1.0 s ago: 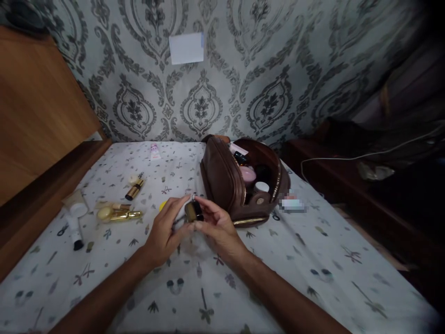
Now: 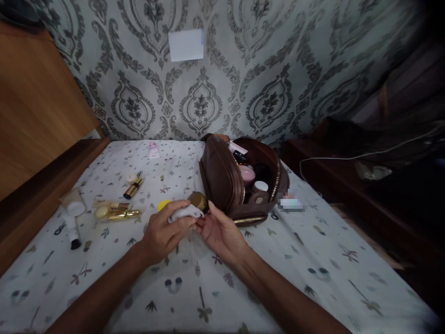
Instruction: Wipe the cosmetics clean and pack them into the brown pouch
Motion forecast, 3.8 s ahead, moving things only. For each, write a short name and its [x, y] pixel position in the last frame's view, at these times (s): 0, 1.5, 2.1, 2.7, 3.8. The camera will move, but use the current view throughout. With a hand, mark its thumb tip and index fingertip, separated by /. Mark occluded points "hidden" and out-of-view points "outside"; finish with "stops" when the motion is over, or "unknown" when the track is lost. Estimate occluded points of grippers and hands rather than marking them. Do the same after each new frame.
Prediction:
small amber jar with black lid: [199, 202] [193, 210] [196, 217] [288, 168] hidden
white wipe: [185, 213] [178, 217] [178, 223] [248, 234] [251, 237]
left hand: [187, 223]/[196, 220] [188, 218]/[188, 199] [193, 226]/[193, 204] [249, 235]/[248, 192] [230, 240]/[270, 208]
right hand: [207, 201]/[196, 203] [191, 218]/[198, 206] [192, 223]/[194, 212] [293, 166]/[284, 163] [248, 196]/[251, 193]

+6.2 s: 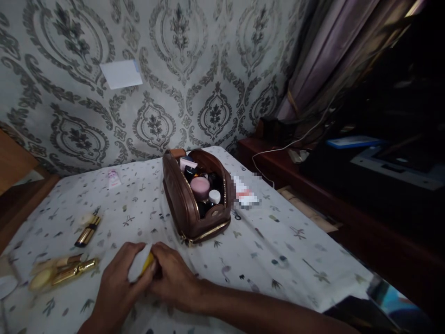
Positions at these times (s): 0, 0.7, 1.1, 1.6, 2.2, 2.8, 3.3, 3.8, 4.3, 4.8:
white wipe: [138, 263] [136, 253] [140, 280] [132, 282] [135, 258] [134, 257] [138, 275] [149, 244] [190, 206] [185, 209]
small jar with yellow lid: [148, 264] [148, 261] [149, 258] [142, 271] [155, 255] [151, 263] [156, 264] [165, 259] [228, 201] [208, 181]
left hand: [150, 259]/[147, 249] [138, 229]/[155, 229] [140, 234]/[154, 234] [133, 238]/[145, 244] [138, 246]/[149, 239] [133, 247]/[143, 242] [141, 271]/[152, 261] [151, 237]/[159, 226] [188, 209]/[198, 195] [185, 210]/[194, 197]
right hand: [143, 286]/[140, 262] [137, 283]/[139, 252] [147, 269]/[141, 245] [133, 292]/[132, 261] [149, 268]/[150, 246] [144, 275]/[143, 258] [137, 299]/[149, 269] [152, 290]/[162, 256] [225, 210]/[228, 186] [206, 186]/[205, 172]

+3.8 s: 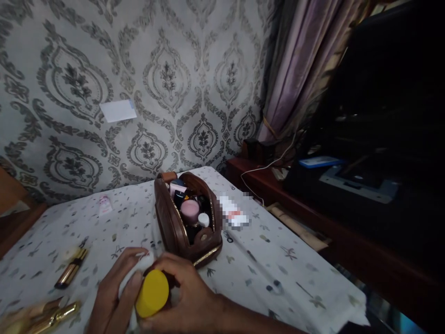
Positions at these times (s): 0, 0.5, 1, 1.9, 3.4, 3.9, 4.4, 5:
white wipe: [136, 276] [177, 232] [173, 235] [173, 235] [147, 254] hidden hidden hidden
small jar with yellow lid: [152, 293] [212, 227] [195, 206] [195, 226] stops
left hand: [138, 269]/[147, 256] [176, 235]/[185, 220] [173, 237]/[182, 223] [172, 238]/[180, 222] [142, 263]/[152, 243] [99, 274]/[95, 292] [106, 208]/[100, 203] [111, 206]/[106, 204]
right hand: [135, 331]/[148, 290] [208, 235]/[211, 212] [192, 211]/[192, 198] [193, 229]/[189, 216] [182, 231]/[170, 223] [116, 332]/outside [104, 333]/outside [111, 322]/[123, 328]

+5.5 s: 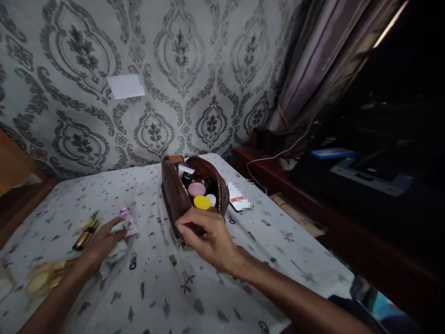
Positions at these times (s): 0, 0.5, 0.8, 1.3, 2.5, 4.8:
white wipe: [117, 243] [175, 210] [182, 210] [174, 218] [170, 223] [173, 221]
small jar with yellow lid: [202, 202] [202, 203] [202, 206] [192, 191] [184, 186] [209, 177]
left hand: [128, 225]/[126, 220] [165, 212]/[182, 194] [167, 213]/[188, 196] [167, 216]/[183, 199] [162, 224]/[176, 200] [168, 218]/[177, 199]
right hand: [180, 225]/[178, 234] [206, 210]/[198, 198] [205, 209]/[201, 205] [195, 192]/[193, 186] [186, 184]/[189, 183] [217, 176]/[211, 171]

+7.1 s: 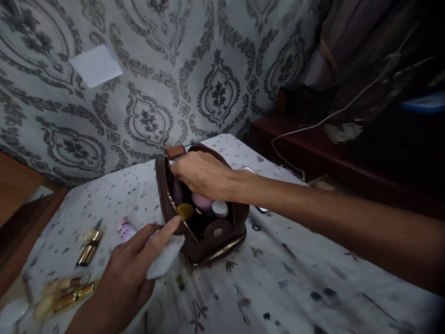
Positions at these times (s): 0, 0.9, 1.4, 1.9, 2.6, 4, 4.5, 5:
white wipe: [165, 256] [126, 224] [105, 241] [81, 320] [112, 324] hidden outside outside
pink and white tube: [127, 230] [127, 230] [129, 264] [126, 315] [139, 321] [132, 332] outside [136, 323]
left hand: [136, 268]/[175, 219] [129, 228]/[130, 222] [117, 229]/[118, 239] [108, 286]/[104, 295] [127, 308]/[138, 300] unknown

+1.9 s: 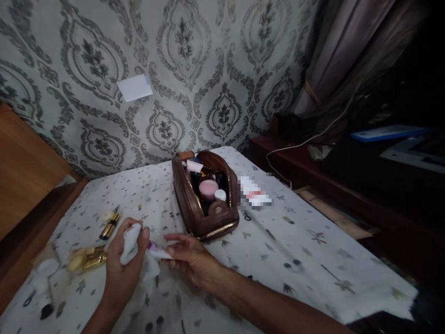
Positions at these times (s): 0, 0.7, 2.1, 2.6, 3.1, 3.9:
white wipe: [132, 245] [142, 264] hidden [145, 278] [152, 276] [164, 273]
pink and white tube: [157, 250] [163, 260] [166, 257] [170, 262] [171, 246] [183, 239]
left hand: [149, 228]/[143, 237] [155, 251]/[157, 257] unknown
right hand: [164, 251]/[167, 238] [158, 266]/[160, 266] [154, 277]/[158, 256] [169, 246]/[169, 251] [163, 255]/[171, 236] [174, 255]/[167, 239]

